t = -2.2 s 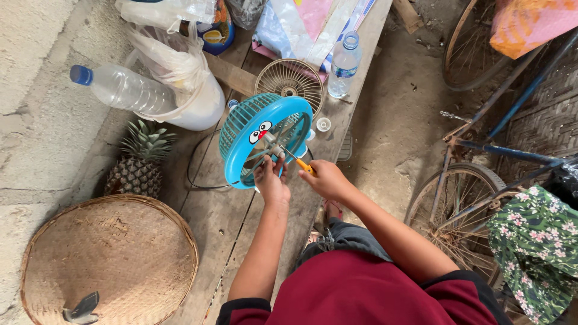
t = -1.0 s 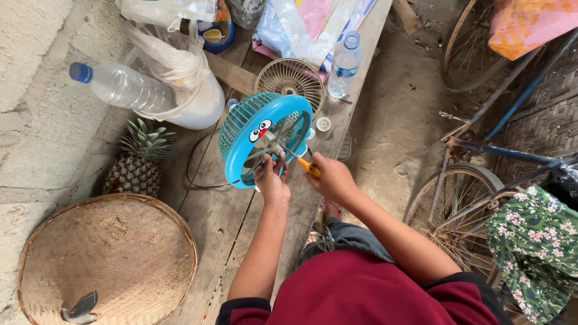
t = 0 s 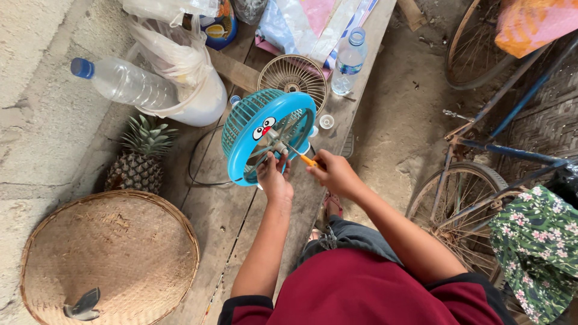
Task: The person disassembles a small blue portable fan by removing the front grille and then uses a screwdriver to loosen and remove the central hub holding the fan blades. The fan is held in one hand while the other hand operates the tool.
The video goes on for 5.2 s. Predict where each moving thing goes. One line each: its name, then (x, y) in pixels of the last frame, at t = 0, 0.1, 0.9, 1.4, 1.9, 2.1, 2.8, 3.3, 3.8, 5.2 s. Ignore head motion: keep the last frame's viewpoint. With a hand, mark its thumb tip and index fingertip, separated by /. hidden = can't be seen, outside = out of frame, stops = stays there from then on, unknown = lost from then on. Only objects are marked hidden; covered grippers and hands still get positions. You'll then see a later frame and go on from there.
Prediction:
orange-handled screwdriver: (310, 162) (313, 167) (315, 168) (313, 158) (314, 161) (315, 168) (317, 165) (320, 166) (331, 156) (324, 136)
left hand: (269, 153)/(271, 161) (270, 154)/(272, 161) (271, 155)/(273, 161) (270, 154)/(273, 161) (270, 154)/(272, 161) (270, 153)/(272, 161) (271, 153)/(273, 155) (277, 153)/(279, 156) (286, 160)/(282, 160) (276, 186)/(260, 180)
right hand: (309, 170)/(317, 166) (310, 164)/(311, 168) (316, 161)/(313, 165) (316, 165)/(319, 156) (315, 170)/(321, 160) (315, 166)/(312, 170) (317, 163)/(315, 168) (320, 164)/(317, 173) (330, 162)/(336, 169) (308, 142)/(307, 137)

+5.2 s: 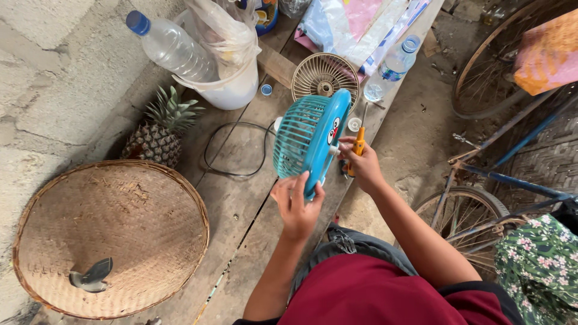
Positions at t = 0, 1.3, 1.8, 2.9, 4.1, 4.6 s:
orange-handled screwdriver: (359, 142) (360, 143) (372, 153) (377, 136) (354, 180) (347, 176)
left hand: (316, 182)/(306, 173) (312, 181)/(299, 164) (288, 179)/(279, 157) (282, 169)/(270, 147) (327, 170)/(308, 152) (326, 163)/(305, 143)
right hand: (343, 145)/(341, 141) (338, 159)/(341, 149) (351, 157)/(353, 153) (361, 137)/(361, 135) (357, 193)/(356, 176) (352, 194)/(356, 179)

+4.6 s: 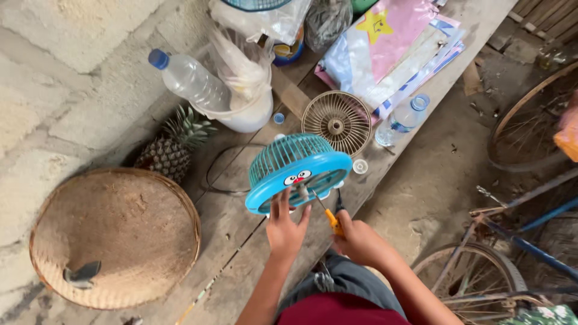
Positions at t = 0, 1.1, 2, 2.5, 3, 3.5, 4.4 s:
right hand: (334, 239)/(341, 224) (324, 228)/(334, 218) (326, 229)/(334, 218) (333, 223)/(337, 211) (336, 221)/(340, 205) (324, 227)/(333, 222) (333, 217)/(318, 220)

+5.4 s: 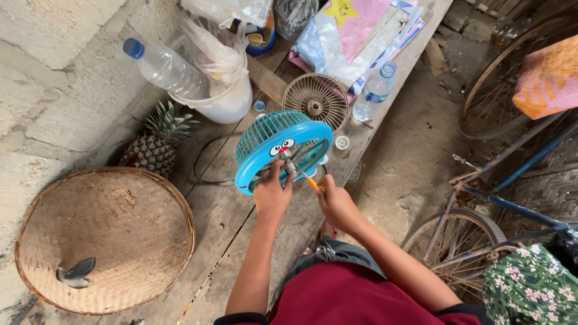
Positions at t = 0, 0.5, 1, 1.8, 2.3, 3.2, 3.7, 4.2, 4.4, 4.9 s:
right hand: (314, 189)/(321, 184) (313, 192)/(322, 186) (319, 185)/(306, 190) (314, 185)/(302, 190) (309, 192)/(316, 183) (310, 191)/(313, 178) (313, 187)/(310, 181) (314, 187)/(311, 181) (320, 183)/(309, 180) (313, 190)/(315, 178)

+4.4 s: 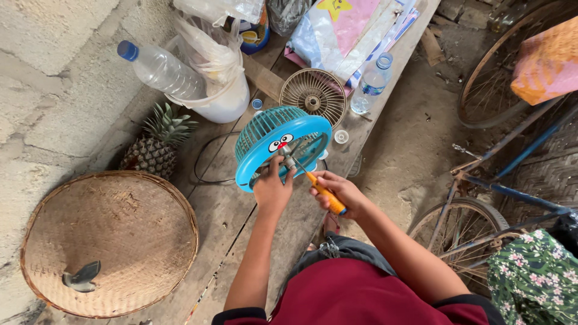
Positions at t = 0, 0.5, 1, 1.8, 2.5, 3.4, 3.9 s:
orange-handled screwdriver: (321, 188) (315, 177) (313, 179) (317, 191) (360, 140) (330, 117) (336, 148)
left hand: (294, 171)/(281, 159) (294, 169)/(281, 157) (295, 170)/(282, 158) (295, 170)/(282, 158) (305, 193)/(287, 166) (279, 155)/(270, 139) (276, 188)/(274, 176)
right hand: (321, 177)/(310, 175) (313, 185)/(315, 173) (316, 185)/(314, 177) (315, 183)/(314, 183) (351, 156)/(354, 142) (322, 135)/(323, 114) (328, 159)/(329, 141)

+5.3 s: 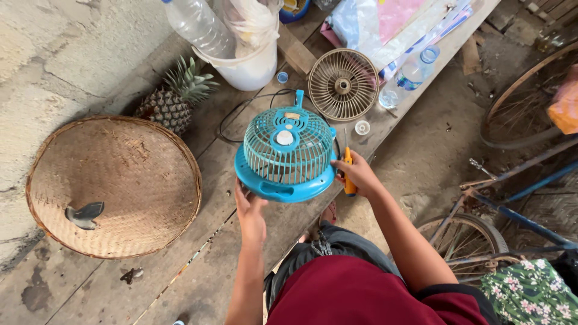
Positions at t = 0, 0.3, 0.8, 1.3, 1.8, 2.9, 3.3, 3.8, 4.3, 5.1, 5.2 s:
small blue cartoon fan: (286, 153) (281, 149) (277, 124) (289, 110) (284, 107) (307, 110) (307, 110) (302, 112) (299, 114) stops
orange-handled screwdriver: (349, 163) (340, 169) (325, 173) (326, 171) (306, 164) (309, 133) (307, 132) (291, 136) (293, 143) (284, 142) (288, 145)
left hand: (266, 196)/(239, 175) (255, 184)/(230, 166) (238, 128)/(224, 110) (250, 105)/(240, 87) (244, 102)/(236, 81) (269, 114)/(263, 91) (269, 113)/(263, 91) (260, 113)/(256, 94) stops
right hand: (332, 161)/(338, 159) (323, 171)/(331, 167) (317, 169)/(317, 167) (334, 184)/(328, 165) (318, 181)/(310, 160) (326, 156)/(319, 134) (323, 154)/(316, 133) (304, 157)/(303, 145) (299, 158)/(306, 146) (292, 171)/(289, 154) (293, 163)/(286, 144)

